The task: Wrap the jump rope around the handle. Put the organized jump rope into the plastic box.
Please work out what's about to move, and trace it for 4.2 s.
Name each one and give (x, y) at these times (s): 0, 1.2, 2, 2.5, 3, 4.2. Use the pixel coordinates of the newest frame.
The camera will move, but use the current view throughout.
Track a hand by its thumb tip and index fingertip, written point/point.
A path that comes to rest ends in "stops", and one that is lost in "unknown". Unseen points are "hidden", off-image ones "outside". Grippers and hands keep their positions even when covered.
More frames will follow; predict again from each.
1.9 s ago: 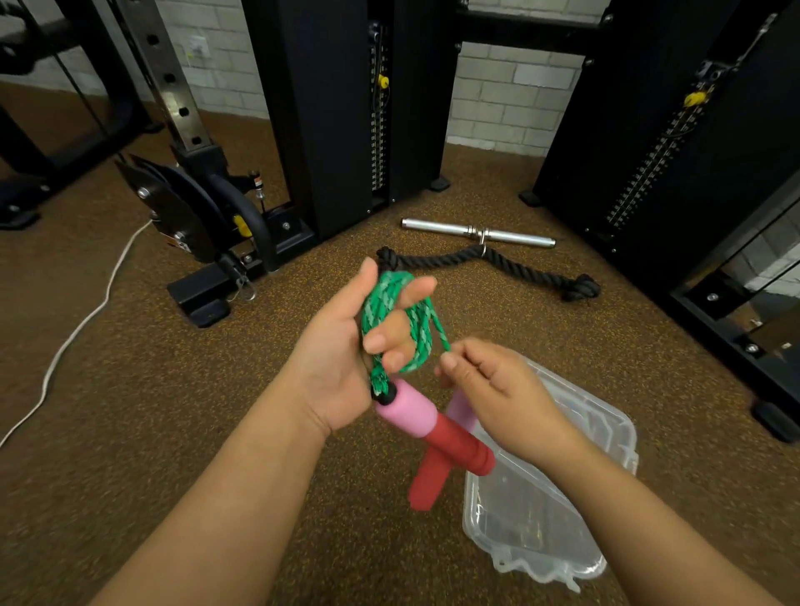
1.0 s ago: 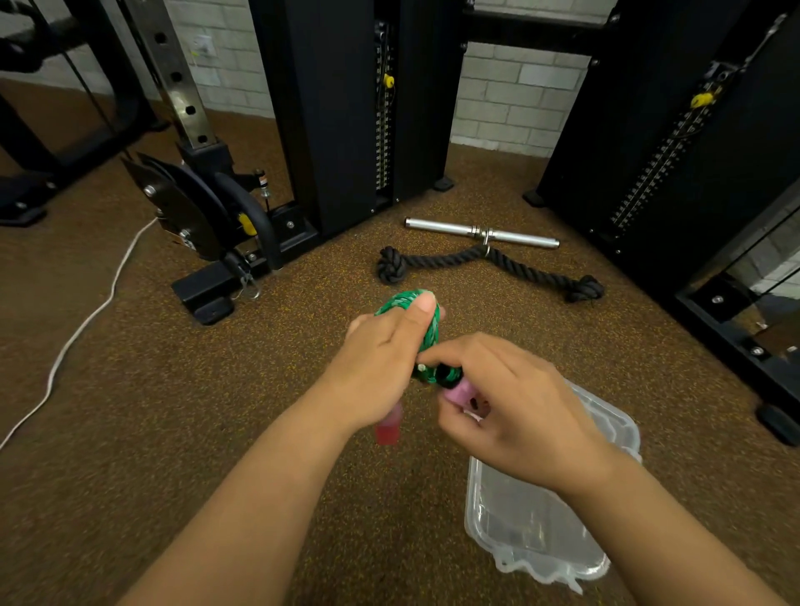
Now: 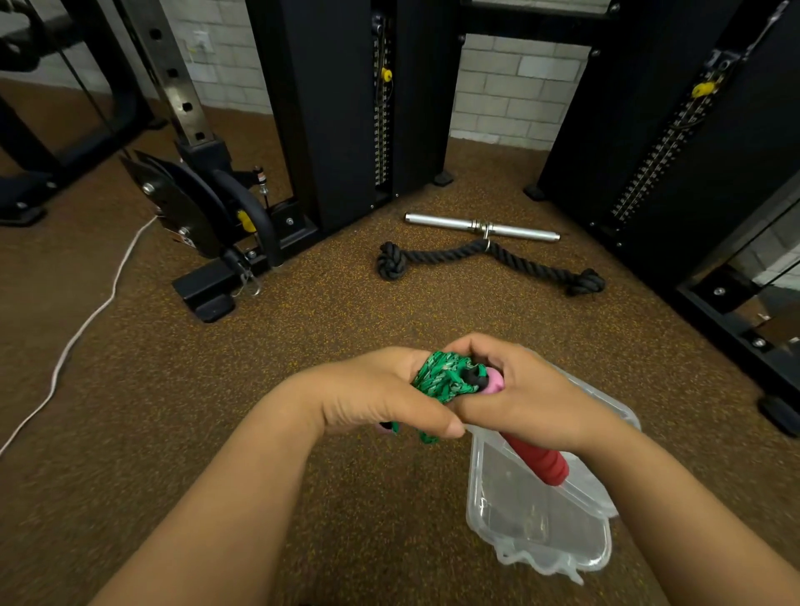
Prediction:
green jump rope with red and pink handles: (469, 394) (454, 366) (471, 404) (512, 442) (530, 458) (542, 457)
clear plastic lid with white handle: (581, 419) (581, 419) (581, 419) (581, 419) (597, 429) (657, 507)
left hand: (458, 440)/(461, 412) (426, 317)/(444, 286) (448, 345)/(465, 331) (492, 389)/(510, 378) (513, 410)/(531, 400) (521, 410)/(537, 400)
right hand: (444, 412)/(435, 373) (425, 376)/(438, 333) (608, 392)/(610, 379) (629, 445)/(634, 450) (639, 456)/(625, 450) (656, 458)/(652, 442)

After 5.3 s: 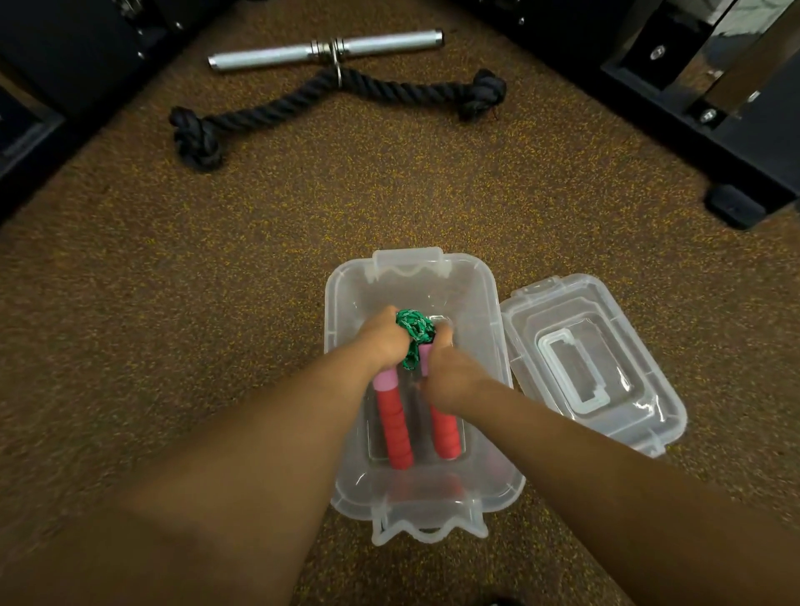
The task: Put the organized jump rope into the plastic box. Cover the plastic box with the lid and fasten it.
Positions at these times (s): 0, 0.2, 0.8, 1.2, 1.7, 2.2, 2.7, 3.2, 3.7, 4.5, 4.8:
clear plastic lid with white handle: (590, 365) (590, 365) (590, 365) (590, 365) (590, 365) (590, 365) (590, 365) (590, 365) (583, 371) (550, 300) (404, 369)
left hand: (399, 331)/(403, 322) (404, 334)/(409, 320) (410, 364)/(387, 333) (424, 385)/(435, 358) (451, 546)/(455, 501) (447, 572)/(446, 500) (570, 540)/(570, 477) (595, 477)/(571, 419) (596, 451)/(556, 419) (486, 348)/(469, 281) (331, 433)/(318, 386)
right hand: (422, 369)/(436, 330) (422, 379)/(444, 330) (424, 359)/(447, 320) (439, 379)/(423, 340) (553, 444)/(555, 419) (501, 484)/(503, 463) (576, 453)/(570, 428) (586, 410)/(605, 373) (636, 392)/(670, 376) (632, 392)/(621, 366) (501, 421)/(508, 383)

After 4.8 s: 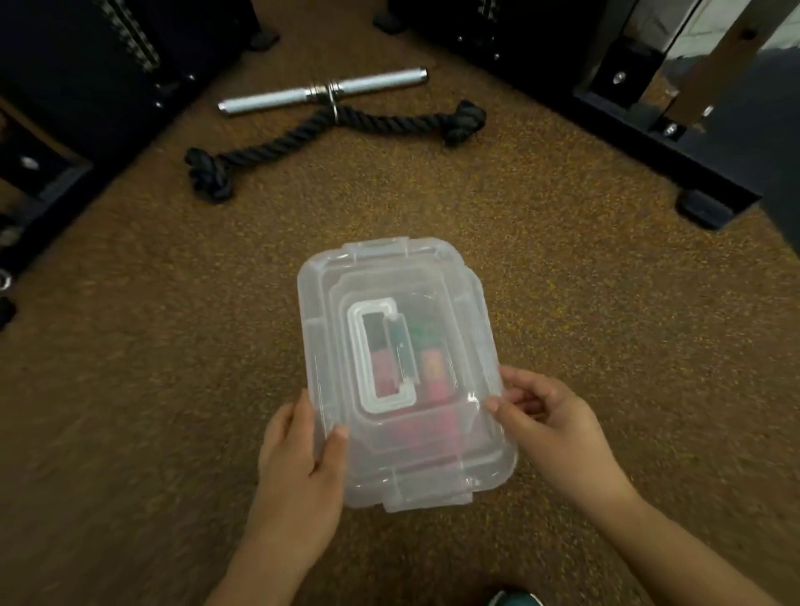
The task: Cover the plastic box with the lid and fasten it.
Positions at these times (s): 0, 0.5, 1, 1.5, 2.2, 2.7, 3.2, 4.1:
clear plastic lid with white handle: (402, 362) (419, 372) (415, 375) (415, 373) (421, 378) (422, 380) (420, 376) (415, 376)
left hand: (340, 419)/(327, 381) (356, 422)/(341, 385) (357, 433)/(340, 420) (353, 431)/(351, 414) (364, 250)/(361, 278) (390, 266)/(367, 245) (389, 273)/(384, 260) (434, 548)/(410, 422)
right hand: (490, 403)/(495, 370) (498, 421)/(503, 385) (492, 414)/(480, 385) (487, 406)/(479, 402) (436, 251)/(442, 270) (413, 269)/(422, 244) (411, 276)/(413, 257) (470, 447)/(486, 433)

